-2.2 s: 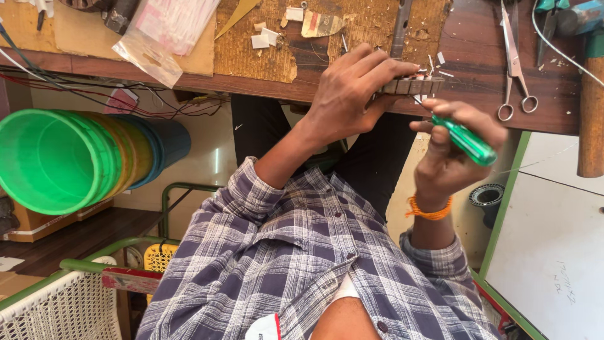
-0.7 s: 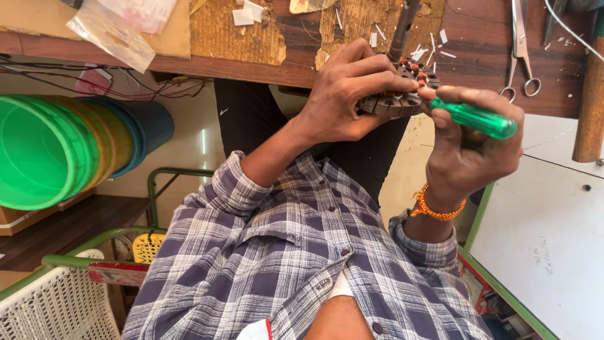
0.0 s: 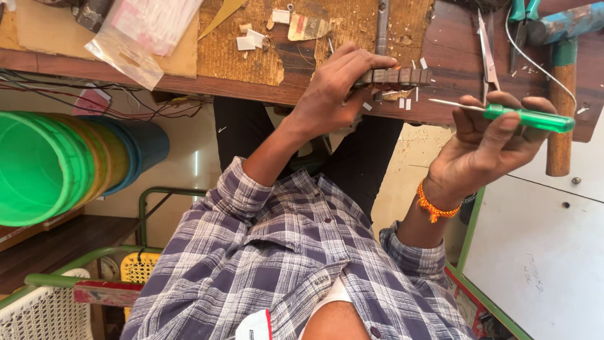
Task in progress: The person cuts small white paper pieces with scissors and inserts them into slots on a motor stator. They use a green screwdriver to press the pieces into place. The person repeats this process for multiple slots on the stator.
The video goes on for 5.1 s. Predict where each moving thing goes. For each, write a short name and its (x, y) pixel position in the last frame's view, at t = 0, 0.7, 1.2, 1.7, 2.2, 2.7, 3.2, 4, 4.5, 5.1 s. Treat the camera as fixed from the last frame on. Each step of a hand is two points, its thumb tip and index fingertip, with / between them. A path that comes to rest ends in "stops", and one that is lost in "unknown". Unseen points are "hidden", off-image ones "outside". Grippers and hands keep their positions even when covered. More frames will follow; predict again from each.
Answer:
motor stator with copper windings: (391, 77) (393, 78) (381, 69) (392, 55) (390, 54) (385, 66) (403, 40) (403, 32) stops
green-handled screwdriver: (505, 113) (452, 99) (466, 97) (427, 92) (471, 133) (446, 140) (480, 103) (479, 70) (479, 66) (460, 67)
left hand: (376, 91)/(391, 64) (383, 86)/(397, 65) (373, 53)/(411, 10) (390, 81)/(403, 30) (381, 63)/(410, 42) (372, 64)/(408, 59) (397, 51)/(425, 26) (397, 53)/(421, 14) unknown
right hand: (511, 115)/(533, 96) (432, 85)/(451, 81) (486, 91)/(482, 77) (428, 87)/(421, 80) (445, 117)/(467, 109) (425, 120)/(450, 116) (466, 83)/(492, 77) (466, 56)/(485, 41) (457, 51)/(477, 44) (432, 47)/(459, 33)

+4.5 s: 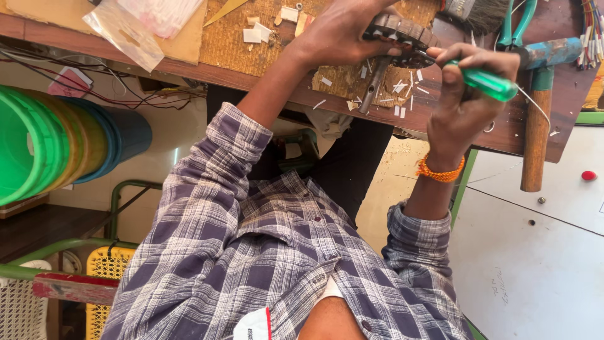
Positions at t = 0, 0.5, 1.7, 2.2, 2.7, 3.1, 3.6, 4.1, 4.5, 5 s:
motor stator with copper windings: (401, 44) (402, 43) (391, 41) (399, 35) (387, 55) (394, 47) (388, 60) (381, 55) (385, 61) (398, 57)
green-handled screwdriver: (474, 77) (460, 88) (465, 102) (446, 91) (461, 78) (441, 47) stops
right hand: (451, 64)/(469, 60) (429, 59)/(454, 49) (421, 76)/(440, 73) (418, 70)/(434, 67) (443, 62)/(458, 53) (427, 32)/(445, 28) (398, 82)/(412, 43) (383, 70)/(399, 26) (384, 77)/(393, 26) (395, 67)/(412, 24)

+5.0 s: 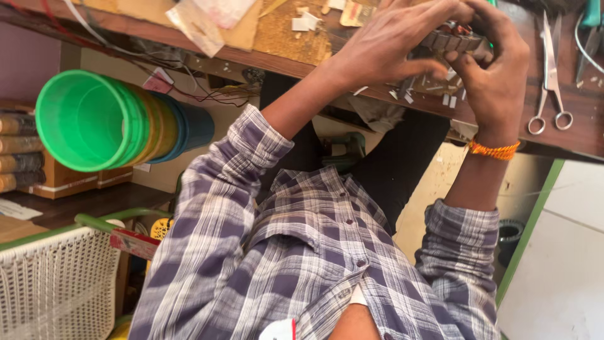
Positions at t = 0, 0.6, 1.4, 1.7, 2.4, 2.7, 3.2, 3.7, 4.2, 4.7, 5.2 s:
motor stator with copper windings: (451, 40) (436, 33) stops
steel scissors: (550, 76) (550, 76) (550, 76) (550, 76) (579, 71) (549, 79) (471, 173) (407, 136) (395, 136) (409, 122) (342, 153)
small white paper piece: hidden hidden hidden hidden (321, 86) (305, 99) (363, 142) (368, 158) (376, 157) (374, 148) (352, 127)
left hand: (446, 78)/(465, 11) (329, 33)/(345, 12) (354, 48)/(365, 9) (354, 63)/(360, 19) (320, 90)/(321, 87) (308, 103)/(298, 103) (356, 137)/(360, 131) (367, 155)/(368, 151) (370, 158)/(373, 151) (368, 147)/(372, 136) (350, 121)/(352, 121)
right hand: (449, 52)/(471, 5) (500, 70)/(511, 57) (576, 140)/(573, 131) (575, 153)/(561, 143) (560, 136)/(568, 132) (542, 139)/(561, 121) (479, 156)/(500, 141) (378, 163)/(388, 147) (366, 155)/(379, 144) (373, 157)/(386, 132) (356, 209)/(345, 178)

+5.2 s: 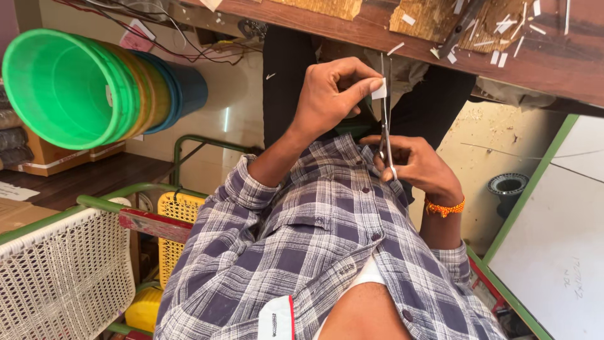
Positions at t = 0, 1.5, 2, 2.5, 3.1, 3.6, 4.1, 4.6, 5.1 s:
steel scissors: (386, 127) (452, 96) (440, 99) (439, 109) (464, 94) (405, 109) (388, 122) stops
small white paper piece: (378, 89) (390, 127) (388, 127) (393, 125) (401, 107) (394, 91) (383, 82) (378, 79) (377, 84)
left hand: (378, 82)/(378, 81) (390, 134)/(404, 102) (387, 131)/(398, 110) (388, 126)/(386, 120) (394, 111)/(401, 101) (389, 86)/(395, 76) (381, 71)/(384, 72) (378, 69)/(379, 70) (377, 73)/(378, 75)
right hand: (379, 178)/(363, 144) (394, 128)/(408, 100) (394, 134)/(401, 114) (387, 129)/(400, 117) (399, 116)/(416, 102) (382, 164)/(373, 123) (376, 176)/(363, 145) (374, 171)/(367, 148) (377, 174)/(372, 159)

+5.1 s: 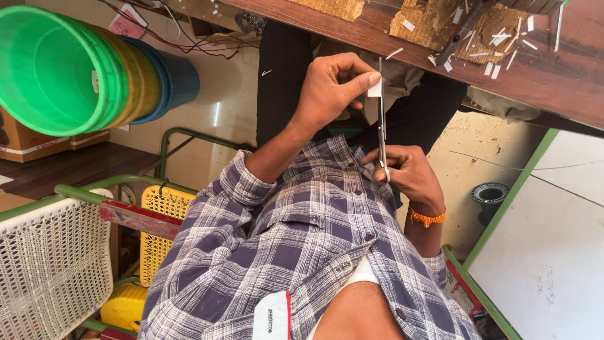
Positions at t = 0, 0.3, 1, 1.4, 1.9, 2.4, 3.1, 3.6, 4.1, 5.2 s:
steel scissors: (381, 127) (424, 108) (378, 128) (380, 128) (470, 109) (483, 123) (499, 103) (386, 134) (378, 137) (374, 136)
small white paper piece: (375, 87) (389, 87) (377, 95) (378, 104) (387, 102) (408, 111) (415, 126) (392, 91) (380, 96) (375, 95)
left hand: (376, 76)/(376, 78) (379, 79)/(383, 78) (377, 83)/(376, 86) (378, 91)/(376, 95) (384, 90)/(388, 87) (400, 110)/(397, 85) (406, 124)/(415, 112) (389, 88)/(391, 88) (375, 91)/(377, 94) (372, 88)/(373, 91)
right hand: (370, 175)/(365, 161) (390, 160)/(380, 125) (365, 183)/(349, 152) (363, 181)/(355, 154) (409, 151)/(406, 114) (412, 120)/(429, 108) (424, 128)/(437, 114) (365, 182)/(362, 149) (364, 183)/(360, 158) (361, 181)/(357, 156)

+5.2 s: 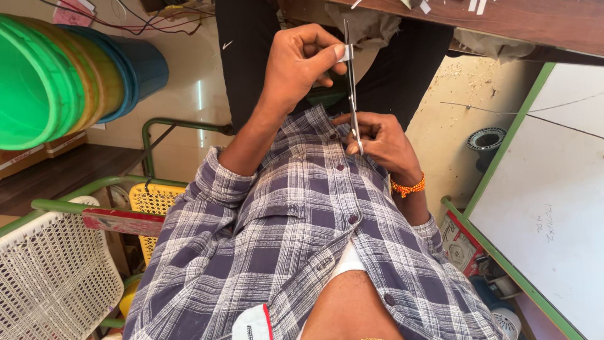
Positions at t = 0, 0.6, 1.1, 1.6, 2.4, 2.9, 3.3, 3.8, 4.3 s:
steel scissors: (352, 100) (489, 69) outside outside stops
small white paper piece: (345, 53) (335, 32) (341, 63) (365, 61) (370, 68) (378, 68) (377, 62) (372, 71) (380, 69)
left hand: (341, 45)/(343, 49) (325, 40)/(328, 35) (334, 64)/(336, 58) (356, 64)/(358, 61) (362, 68)/(360, 63) (375, 75)/(376, 65) (373, 64)/(376, 53) (366, 72)/(369, 67) (371, 71)/(372, 63)
right hand: (344, 151)/(338, 124) (439, 110)/(445, 87) (566, 43)/(588, 20) (368, 69)/(373, 52) (370, 67)/(374, 59) (393, 72)/(386, 63) (378, 59)/(390, 52) (371, 68)/(384, 72) (375, 63)/(394, 70)

